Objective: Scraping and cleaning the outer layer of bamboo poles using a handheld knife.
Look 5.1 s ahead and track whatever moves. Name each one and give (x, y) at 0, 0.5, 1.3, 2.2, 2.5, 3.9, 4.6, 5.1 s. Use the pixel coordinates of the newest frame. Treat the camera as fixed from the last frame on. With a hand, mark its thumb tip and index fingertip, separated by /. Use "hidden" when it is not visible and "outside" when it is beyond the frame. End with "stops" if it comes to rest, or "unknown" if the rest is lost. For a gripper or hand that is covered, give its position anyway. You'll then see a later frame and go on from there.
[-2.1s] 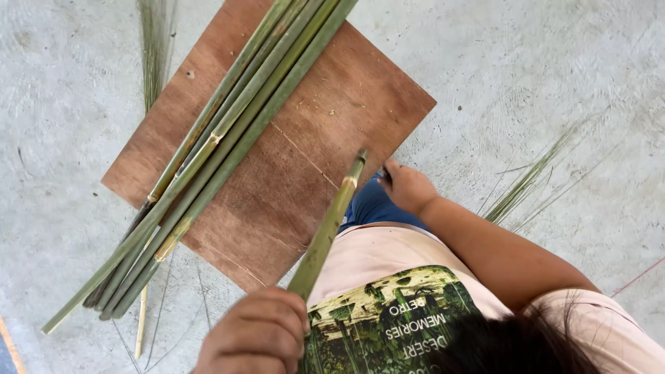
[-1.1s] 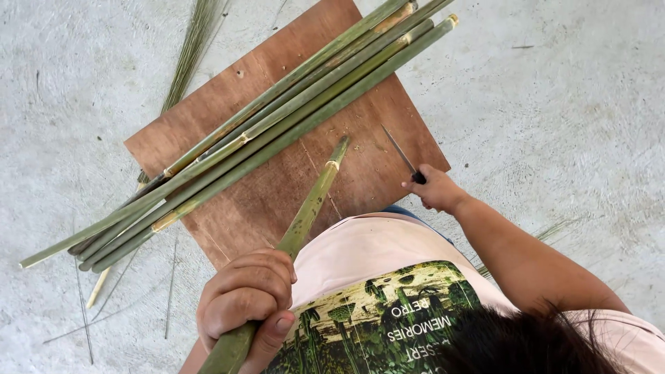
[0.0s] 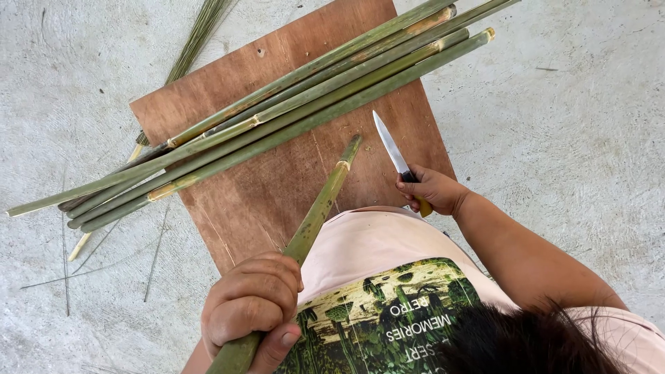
green bamboo pole: (308, 231) (305, 233) (302, 231) (301, 237) (303, 242) (304, 249) (304, 245) (298, 252)
knife with black and yellow handle: (400, 162) (395, 168) (390, 172) (375, 175) (378, 166) (381, 173) (387, 160) (373, 174)
left hand: (306, 328)/(274, 324) (303, 333)/(275, 329) (297, 334)/(270, 329) (298, 343)/(269, 336) (301, 356)/(269, 346) outside/(267, 356) outside/(264, 366) outside/(257, 367)
right hand: (399, 186)/(400, 184) (402, 188)/(398, 189) (415, 206)/(396, 196) (377, 185)/(386, 178) (384, 180)/(386, 176) (388, 183)/(387, 179) (393, 177)/(393, 173) (390, 186)/(389, 180)

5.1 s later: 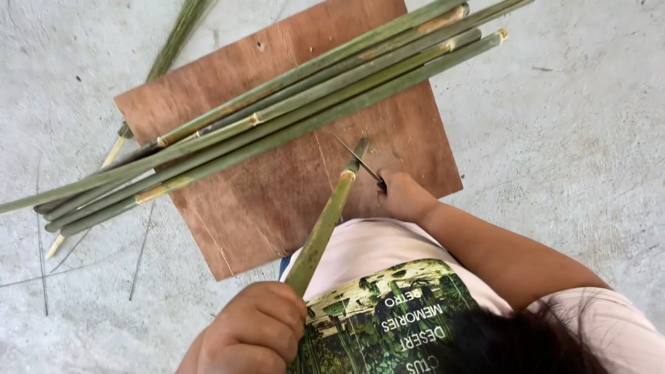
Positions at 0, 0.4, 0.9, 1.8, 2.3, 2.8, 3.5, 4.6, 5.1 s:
green bamboo pole: (314, 249) (305, 249) (227, 242) (315, 182) (449, 168) (435, 181) (357, 185) (359, 169) (359, 169)
knife with black and yellow handle: (371, 172) (389, 166) (449, 126) (285, 109) (340, 140) (409, 179) (456, 50) (448, 62) (430, 74)
left hand: outside/(272, 367) outside/(260, 354) (146, 269)/(176, 266) (247, 270)/(287, 279) (313, 271)/(289, 250) (359, 241)/(359, 232) (321, 223)/(322, 206) (319, 150)/(336, 90) (324, 108)/(333, 97)
right hand: (387, 184)/(387, 178) (395, 178)/(394, 173) (426, 129)/(427, 137) (368, 17)/(322, 15) unknown

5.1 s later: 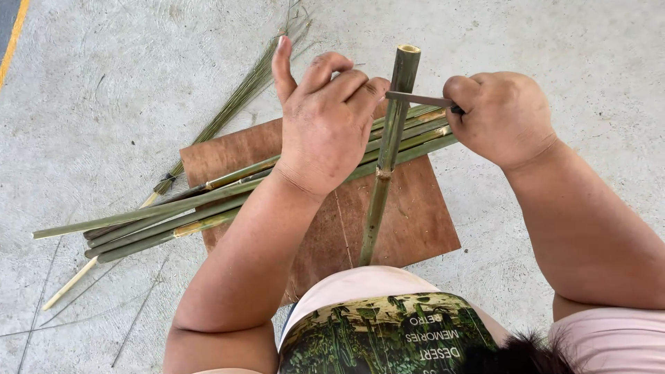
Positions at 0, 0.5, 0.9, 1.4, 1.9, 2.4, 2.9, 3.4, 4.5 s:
knife with black and yellow handle: (436, 102) (426, 105) (420, 100) (429, 91) (429, 109) (420, 140) (440, 91) (430, 106) (419, 156)
left hand: (375, 94)/(382, 87) (374, 92)/(369, 94) (365, 90)/(368, 86) (380, 76)/(378, 73) (387, 94)/(387, 93) (373, 132)/(378, 133) (387, 81)/(393, 75) (374, 96)/(388, 91) (372, 154)/(383, 148)
right hand: (453, 104)/(459, 103) (442, 100)/(445, 103) (433, 101)/(438, 100) (441, 90)/(444, 90) (438, 114)/(439, 109) (428, 141)/(431, 138) (446, 95)/(452, 95) (437, 113)/(442, 110) (425, 157)/(426, 156)

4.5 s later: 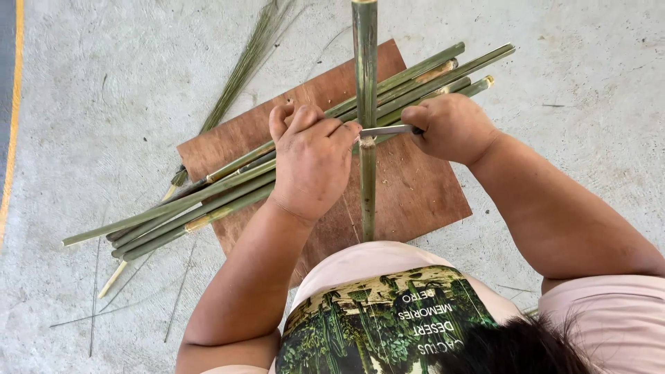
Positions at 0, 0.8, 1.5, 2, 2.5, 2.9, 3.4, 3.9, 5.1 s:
knife with black and yellow handle: (402, 129) (401, 64) (389, 77) (387, 82) (396, 74) (393, 77) (387, 118) (400, 68) (401, 119)
left hand: (345, 137)/(356, 128) (345, 69)/(353, 71) (339, 79)/(342, 77) (339, 84)/(335, 89) (345, 87)/(340, 96) (345, 81)/(338, 86) (344, 125)/(346, 132) (350, 64)/(345, 71) (357, 125)/(360, 123)
right hand: (414, 128)/(414, 127) (405, 70)/(412, 65) (395, 84)/(394, 77) (393, 89)/(389, 85) (408, 77)/(408, 81) (399, 81)/(399, 77) (401, 112)/(399, 117) (416, 66)/(416, 62) (413, 122)/(415, 123)

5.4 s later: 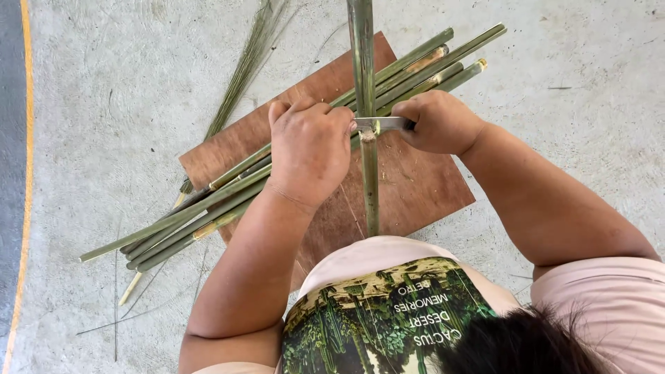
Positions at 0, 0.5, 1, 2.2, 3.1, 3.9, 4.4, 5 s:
green bamboo pole: (369, 152) (369, 152) (369, 152) (328, 177) (347, 160) stops
knife with black and yellow handle: (393, 124) (400, 97) (405, 126) (411, 97) (304, 115) (311, 96) (333, 94) (347, 102)
left hand: (348, 125)/(348, 128) (355, 98)/(350, 105) (361, 137)/(358, 148) (352, 195)/(349, 200) (242, 161)/(195, 138) (272, 103)/(264, 113) (280, 109)/(268, 113) (297, 115)/(284, 121)
right hand: (400, 126)/(403, 126) (412, 94)/(412, 93) (419, 128)/(412, 129) (394, 135)/(412, 133) (324, 121)/(328, 116) (322, 85)/(351, 82) (355, 107)/(377, 84) (368, 96)/(386, 97)

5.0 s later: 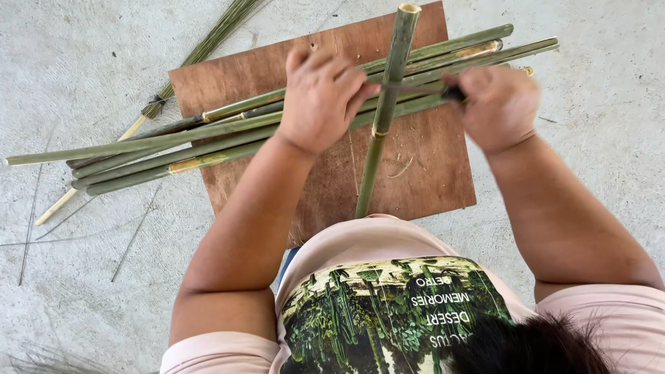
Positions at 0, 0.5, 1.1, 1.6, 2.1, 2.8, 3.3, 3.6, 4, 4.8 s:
knife with black and yellow handle: (428, 89) (431, 92) (437, 79) (433, 93) (423, 121) (442, 93) (445, 96) (440, 103) (427, 127) (429, 129)
left hand: (378, 87)/(356, 89) (384, 84)/(363, 88) (391, 65)/(369, 67) (387, 80)/(367, 82) (377, 113)/(357, 117) (405, 77)/(378, 84) (409, 81)/(389, 81) (402, 85)/(382, 90) (389, 115)/(369, 121) (390, 117)/(374, 118)
right hand: (441, 89)/(462, 97) (450, 85)/(467, 100) (463, 78)/(473, 83) (450, 92)/(461, 100) (438, 117)/(452, 128) (458, 88)/(474, 103) (460, 88)/(475, 102) (453, 101)/(459, 103) (439, 125)/(451, 133) (439, 128)/(444, 128)

